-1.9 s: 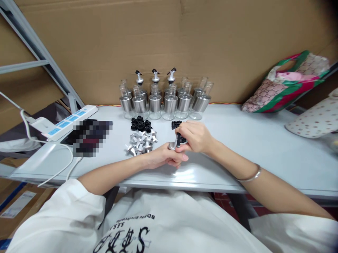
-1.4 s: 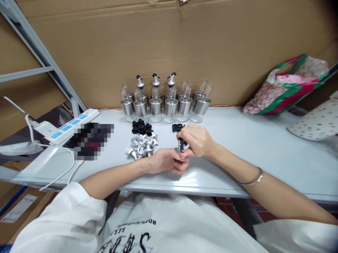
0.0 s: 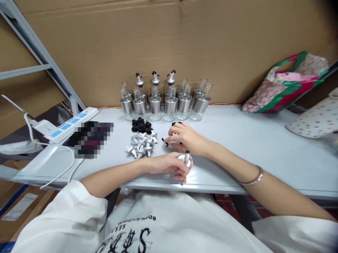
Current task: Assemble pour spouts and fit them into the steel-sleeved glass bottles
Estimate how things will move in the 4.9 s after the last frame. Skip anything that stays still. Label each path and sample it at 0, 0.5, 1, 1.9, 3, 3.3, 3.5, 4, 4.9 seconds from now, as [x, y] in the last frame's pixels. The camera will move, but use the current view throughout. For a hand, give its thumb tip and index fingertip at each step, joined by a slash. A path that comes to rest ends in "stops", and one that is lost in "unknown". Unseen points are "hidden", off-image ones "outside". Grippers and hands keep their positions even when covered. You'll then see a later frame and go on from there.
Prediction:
silver pour spout: [186, 159] [187, 160] [187, 160] [186, 157] [187, 155] [188, 153] [187, 151] [181, 150] [179, 149]
black spout lever: [165, 143] [179, 127] [183, 127] [183, 127] [186, 126] [185, 126] [184, 127] hidden hidden
small black spout cap: [187, 152] [188, 154] [188, 154] [188, 150] [188, 147] [188, 146] [187, 144] [183, 140] [181, 139]
black rubber stopper: hidden hidden hidden hidden hidden hidden [183, 162] [178, 156] [176, 155]
left hand: [190, 173]/[186, 170] [192, 174]/[187, 169] [193, 174]/[188, 169] [194, 169]/[187, 168] [197, 164]/[187, 168] [198, 161]/[187, 167] [194, 153]/[187, 167] [183, 145]/[182, 159] [182, 146]/[179, 159]
right hand: [170, 144]/[166, 143] [181, 129]/[180, 129] [187, 125]/[184, 127] [186, 126]/[184, 128] [194, 125]/[186, 129] [194, 126]/[183, 128] [191, 123]/[183, 125] [185, 140]/[182, 140] [179, 138]/[188, 144]

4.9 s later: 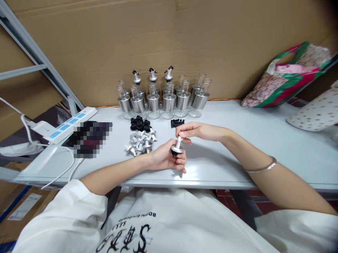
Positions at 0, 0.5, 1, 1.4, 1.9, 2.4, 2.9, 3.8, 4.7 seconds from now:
silver pour spout: [177, 146] [179, 149] [178, 148] [177, 146] [178, 147] [180, 151] [180, 151] [180, 149] [171, 138]
small black spout cap: [180, 136] hidden hidden hidden hidden [183, 124] [186, 133] hidden hidden
black rubber stopper: [175, 153] [176, 156] [175, 154] [173, 152] [174, 152] [175, 156] [175, 156] [175, 155] [165, 138]
left hand: [181, 143]/[178, 156] [182, 143]/[179, 158] [182, 143]/[178, 157] [180, 142]/[175, 156] [180, 144]/[177, 157] [183, 146]/[178, 161] [184, 146]/[178, 161] [182, 140]/[177, 159] [169, 123]/[165, 142]
right hand: [177, 135]/[187, 141] [176, 135]/[191, 142] [175, 134]/[191, 143] [177, 134]/[187, 142] [176, 132]/[186, 140] [182, 124]/[184, 127] [189, 133]/[187, 134] [181, 124]/[181, 130] [175, 141]/[178, 138]

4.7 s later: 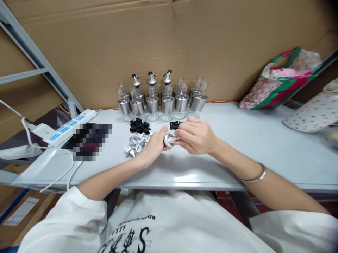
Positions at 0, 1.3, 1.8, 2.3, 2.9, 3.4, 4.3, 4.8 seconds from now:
silver pour spout: [170, 140] [167, 134] [174, 124] [176, 122] [179, 117] [175, 119] [156, 148] [156, 148]
black rubber stopper: [164, 141] [160, 133] [167, 123] [166, 122] [149, 113] [152, 125] [152, 127] [152, 128]
left hand: [168, 125]/[164, 144] [159, 130]/[156, 133] [165, 121]/[164, 120] [169, 126]/[166, 117] [146, 115]/[152, 112] [149, 125]/[153, 123] [146, 127]/[156, 124] [146, 127]/[156, 124]
right hand: [174, 143]/[177, 140] [168, 127]/[179, 142] [176, 127]/[172, 124] [179, 124]/[179, 117] [184, 117]/[184, 118] [179, 118]/[181, 120] [166, 156]/[160, 152] [165, 157]/[157, 153]

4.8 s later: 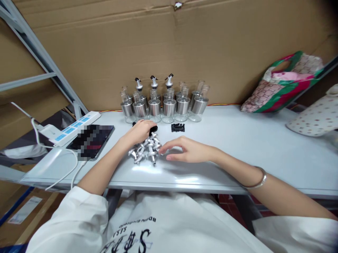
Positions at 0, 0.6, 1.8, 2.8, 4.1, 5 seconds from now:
steel-sleeved glass bottle: [168, 98] [168, 98] [167, 93] [170, 125] [175, 159] [175, 148]
silver pour spout: [169, 82] [169, 82] [168, 72] [185, 85] [180, 116] [174, 110]
black rubber stopper: [169, 87] [169, 87] [168, 78] hidden hidden hidden
black spout lever: [170, 77] [170, 77] [170, 62] [188, 60] [182, 101] [176, 99]
left hand: [148, 129]/[158, 126] [155, 128]/[157, 128] [162, 133]/[171, 122] [176, 141]/[169, 123] [167, 191]/[189, 167] [189, 163]/[184, 153]
right hand: [166, 159]/[158, 154] [172, 117]/[169, 120] [164, 71]/[162, 67] [173, 84]/[184, 57] [162, 128]/[170, 126] [155, 118]/[173, 108]

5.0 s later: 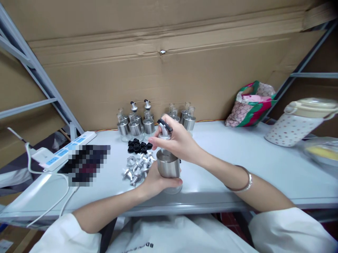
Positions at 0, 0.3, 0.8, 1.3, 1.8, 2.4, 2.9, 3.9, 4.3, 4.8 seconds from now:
silver pour spout: [165, 132] [167, 135] [163, 135] [161, 133] [163, 133] [162, 129] [164, 126] [187, 115] [168, 126] [168, 126]
black spout lever: [165, 125] [167, 126] [159, 128] [158, 126] [160, 126] [162, 123] [165, 119] [192, 106] [169, 117] [169, 117]
left hand: [183, 181]/[178, 171] [181, 196]/[183, 179] [182, 195]/[185, 177] [180, 188]/[183, 176] [179, 185]/[183, 174] [178, 182]/[183, 175] [176, 182]/[181, 171] [184, 190]/[185, 179] [185, 192]/[186, 180] [184, 193]/[185, 179]
right hand: [148, 140]/[164, 131] [154, 147]/[165, 135] [151, 143]/[161, 144] [152, 137]/[162, 147] [153, 138]/[159, 143] [154, 134]/[161, 143] [154, 129]/[154, 136] [169, 116]/[172, 123] [158, 141]/[166, 136] [161, 121]/[164, 135]

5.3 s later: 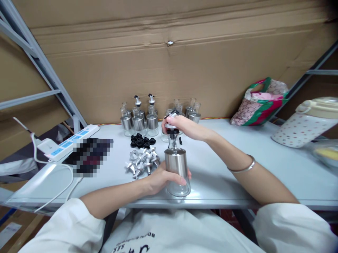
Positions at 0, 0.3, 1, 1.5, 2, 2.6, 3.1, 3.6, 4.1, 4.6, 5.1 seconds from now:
steel-sleeved glass bottle: [176, 164] [176, 165] [174, 161] [174, 161] [175, 160] [167, 116] stops
silver pour spout: [171, 123] [171, 123] [168, 125] [174, 121] [176, 117] [177, 86] [167, 107] [168, 111] [174, 124] [171, 154] [170, 156]
black rubber stopper: [173, 131] [172, 132] hidden hidden [175, 124] [176, 93] [166, 111] [167, 114] [170, 134] [175, 166] [174, 168]
black spout lever: [173, 114] [172, 116] [171, 118] [181, 117] [178, 106] [181, 79] [168, 103] [173, 113] [178, 123] [170, 143] [149, 133]
left hand: [187, 185]/[189, 173] [186, 184]/[189, 173] [183, 178]/[187, 172] [182, 177]/[187, 171] [184, 171]/[187, 166] [180, 161]/[186, 161] [182, 164]/[186, 162] [183, 167]/[187, 163] [183, 162]/[186, 162] [180, 156]/[185, 167] [183, 162]/[178, 172]
right hand: [164, 117]/[166, 133] [163, 120]/[166, 136] [159, 129]/[176, 132] [164, 120]/[170, 123] [164, 130]/[171, 127] [168, 96]/[170, 97] [166, 112]/[164, 108] [170, 114]/[165, 112] [167, 128]/[169, 123] [168, 147]/[164, 149] [152, 132]/[148, 133]

